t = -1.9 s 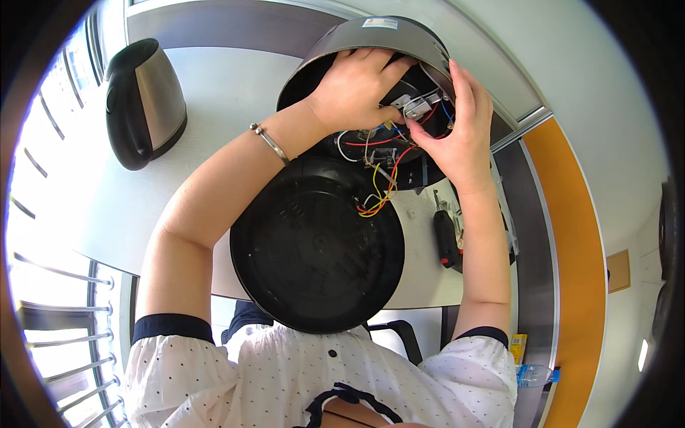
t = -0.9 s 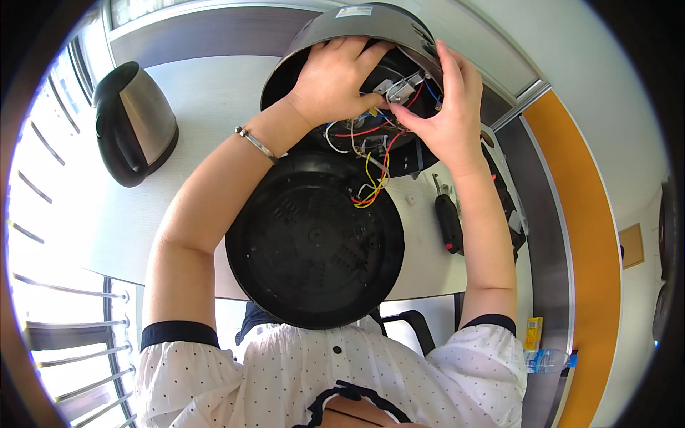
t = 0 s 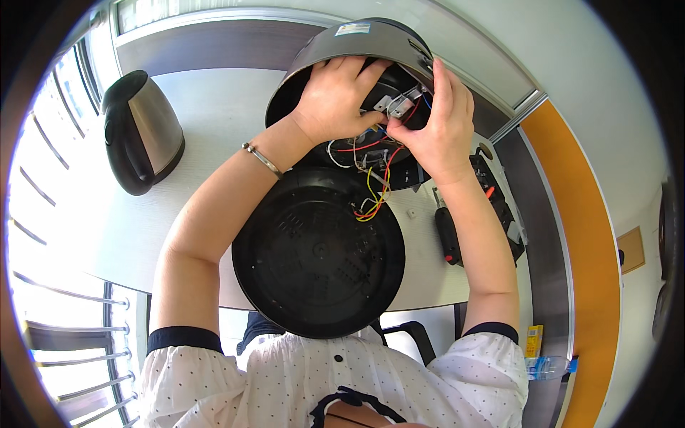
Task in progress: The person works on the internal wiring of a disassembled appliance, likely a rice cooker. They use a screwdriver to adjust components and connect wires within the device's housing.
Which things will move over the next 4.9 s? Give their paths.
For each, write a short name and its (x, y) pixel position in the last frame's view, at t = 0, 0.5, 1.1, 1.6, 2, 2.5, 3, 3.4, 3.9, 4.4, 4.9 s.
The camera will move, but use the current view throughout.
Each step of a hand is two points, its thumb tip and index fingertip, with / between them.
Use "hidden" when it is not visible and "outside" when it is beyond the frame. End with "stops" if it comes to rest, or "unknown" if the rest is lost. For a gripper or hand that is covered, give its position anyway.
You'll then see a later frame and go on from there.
metal switch lever assembly: (398, 105) (403, 103) (400, 99) (408, 99) (409, 95) (414, 93) (410, 94) (409, 95) (407, 94) stops
left hand: (377, 112)/(390, 60) (382, 112)/(397, 62) (378, 111)/(389, 59) (386, 111)/(394, 61) (390, 110)/(394, 59) (394, 103)/(395, 56) (391, 102)/(389, 57) (386, 106)/(392, 57) stops
right hand: (396, 115)/(436, 60) (402, 112)/(440, 69) (403, 107)/(437, 64) (412, 107)/(442, 74) (412, 102)/(445, 72) (413, 101)/(446, 70) (408, 105)/(441, 72) (408, 104)/(441, 72) (408, 105)/(439, 70) (406, 107)/(437, 70) (404, 107)/(433, 68)

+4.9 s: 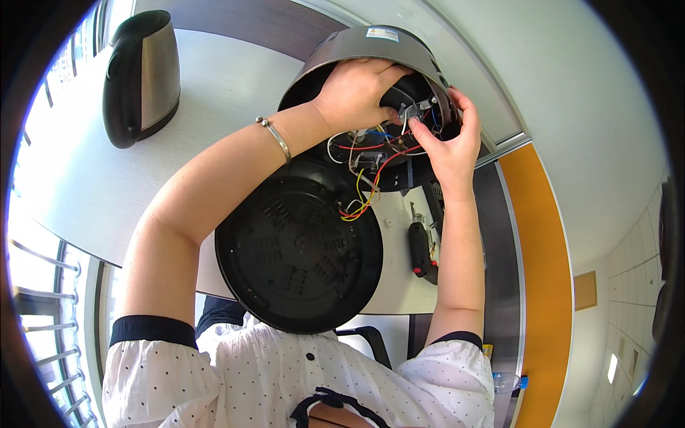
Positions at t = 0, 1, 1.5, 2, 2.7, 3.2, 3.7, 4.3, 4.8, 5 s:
rice cooker housing with exposed wiring: (368, 107) (371, 106) (374, 112) (376, 108) (369, 104) (374, 107) (372, 108) (383, 108) (383, 111) (387, 113)
right hand: (412, 121)/(449, 93) (418, 117)/(449, 93) (426, 113)/(455, 90) (430, 114)/(460, 90) (418, 115)/(448, 96) (413, 117)/(445, 99) (409, 116)/(441, 92) (411, 118)/(436, 91) (427, 178)/(450, 164) (365, 233)/(371, 228)

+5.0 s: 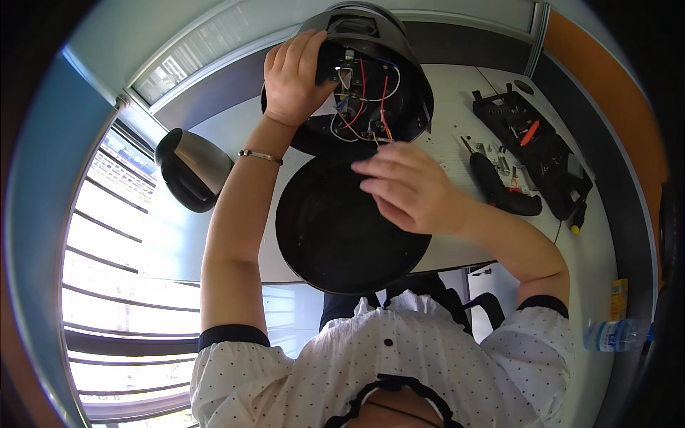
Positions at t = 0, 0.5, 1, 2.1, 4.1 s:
right hand: (382, 189)/(371, 182) (384, 188)/(381, 184) (386, 199)/(384, 193) (387, 199)/(385, 194) (387, 160)/(390, 144)

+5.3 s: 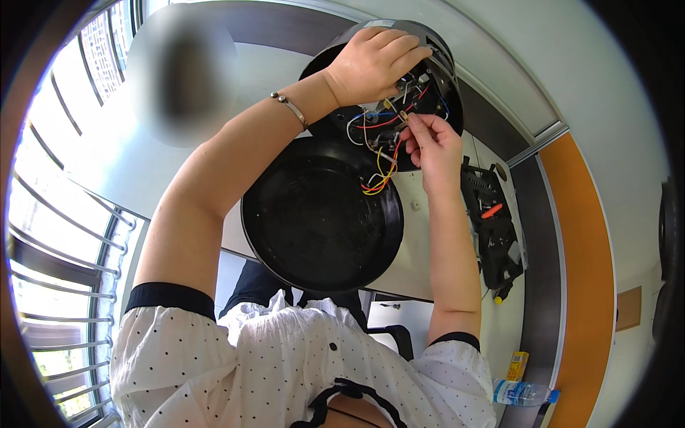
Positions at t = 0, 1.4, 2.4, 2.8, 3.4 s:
rice cooker housing with exposed wiring: (382, 96) (381, 101) (390, 94) (397, 94) (399, 92)
right hand: (410, 115)/(407, 120) (380, 195)/(377, 184) (376, 200)/(376, 194) (372, 201)/(373, 197) (388, 116)/(387, 108)

